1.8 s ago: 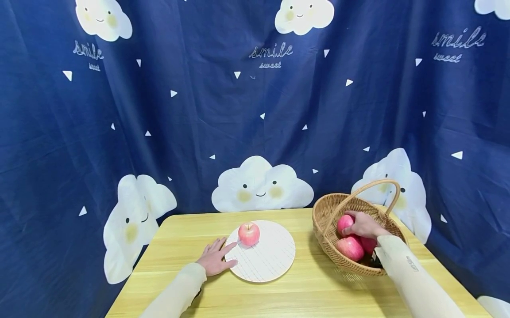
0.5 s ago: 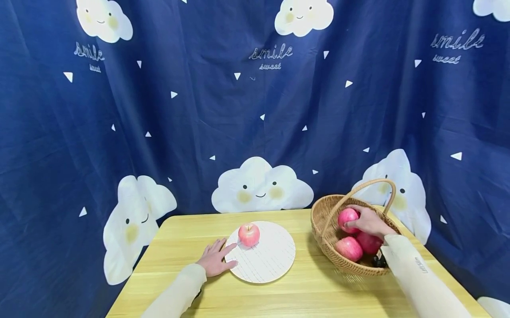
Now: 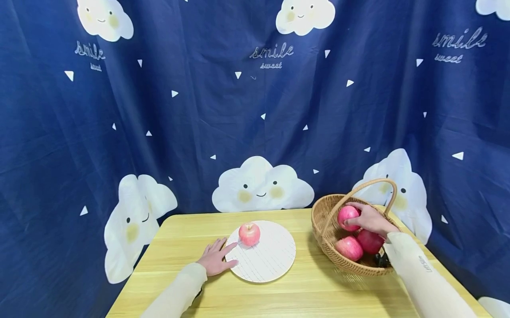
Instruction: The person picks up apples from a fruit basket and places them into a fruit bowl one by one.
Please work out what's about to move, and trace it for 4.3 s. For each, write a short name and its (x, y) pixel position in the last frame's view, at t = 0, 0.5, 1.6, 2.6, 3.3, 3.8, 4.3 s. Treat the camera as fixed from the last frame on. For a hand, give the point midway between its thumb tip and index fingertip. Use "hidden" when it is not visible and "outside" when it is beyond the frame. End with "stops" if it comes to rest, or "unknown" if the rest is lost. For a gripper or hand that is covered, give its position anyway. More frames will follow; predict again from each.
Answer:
red apple: (349, 218) (351, 213) (353, 211) (352, 217) (344, 225) (331, 228) (313, 233)
right hand: (344, 214) (346, 209) (347, 206) (346, 214) (337, 223) (323, 227) (305, 232)

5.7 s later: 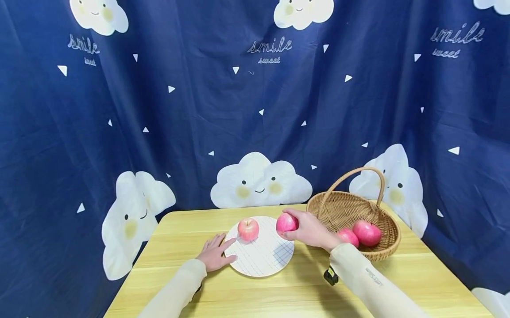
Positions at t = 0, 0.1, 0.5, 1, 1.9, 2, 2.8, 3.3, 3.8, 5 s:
red apple: (288, 225) (286, 225) (281, 224) (277, 223) (274, 221) (274, 221) (272, 220) (270, 221) stops
right hand: (280, 224) (279, 223) (274, 223) (272, 221) (269, 220) (268, 220) (266, 220) (264, 216) (265, 219) (265, 224)

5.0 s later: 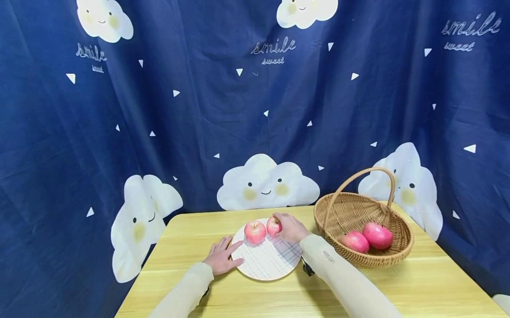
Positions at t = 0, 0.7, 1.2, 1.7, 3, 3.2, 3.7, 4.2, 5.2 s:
right hand: (272, 226) (274, 227) (276, 230) (277, 234) (305, 235) (311, 235) (328, 233) (342, 227) (358, 217)

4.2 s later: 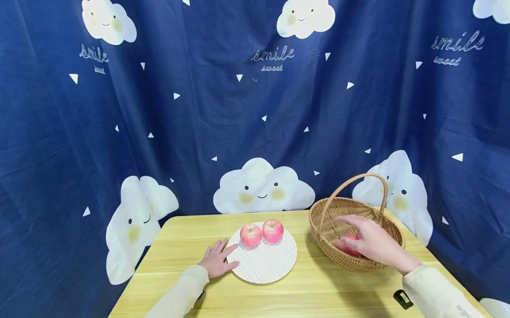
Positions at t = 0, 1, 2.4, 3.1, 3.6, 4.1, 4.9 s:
right hand: (337, 230) (352, 220) (358, 231) (359, 240) (361, 241) (361, 240) (362, 236)

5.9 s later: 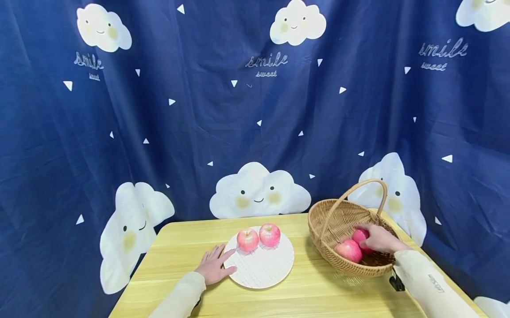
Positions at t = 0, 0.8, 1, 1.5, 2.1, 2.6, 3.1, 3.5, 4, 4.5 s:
red apple: (363, 238) (362, 238) (362, 239) (362, 238) (362, 236) (362, 234) (362, 231) (362, 229) stops
right hand: (358, 238) (357, 239) (356, 240) (355, 241) (358, 236) (359, 234) (358, 229) (358, 226) stops

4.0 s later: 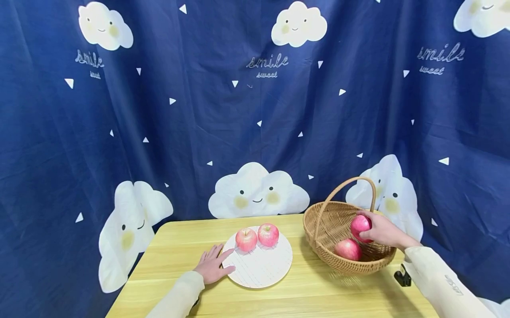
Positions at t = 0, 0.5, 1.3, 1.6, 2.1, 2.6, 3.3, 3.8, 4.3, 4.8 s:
red apple: (362, 228) (360, 226) (360, 225) (359, 226) (355, 225) (348, 227) (335, 228) (320, 233) (310, 237) (302, 240)
right hand: (357, 225) (355, 225) (352, 226) (352, 227) (348, 226) (341, 228) (327, 230) (314, 234) (304, 239) (296, 242)

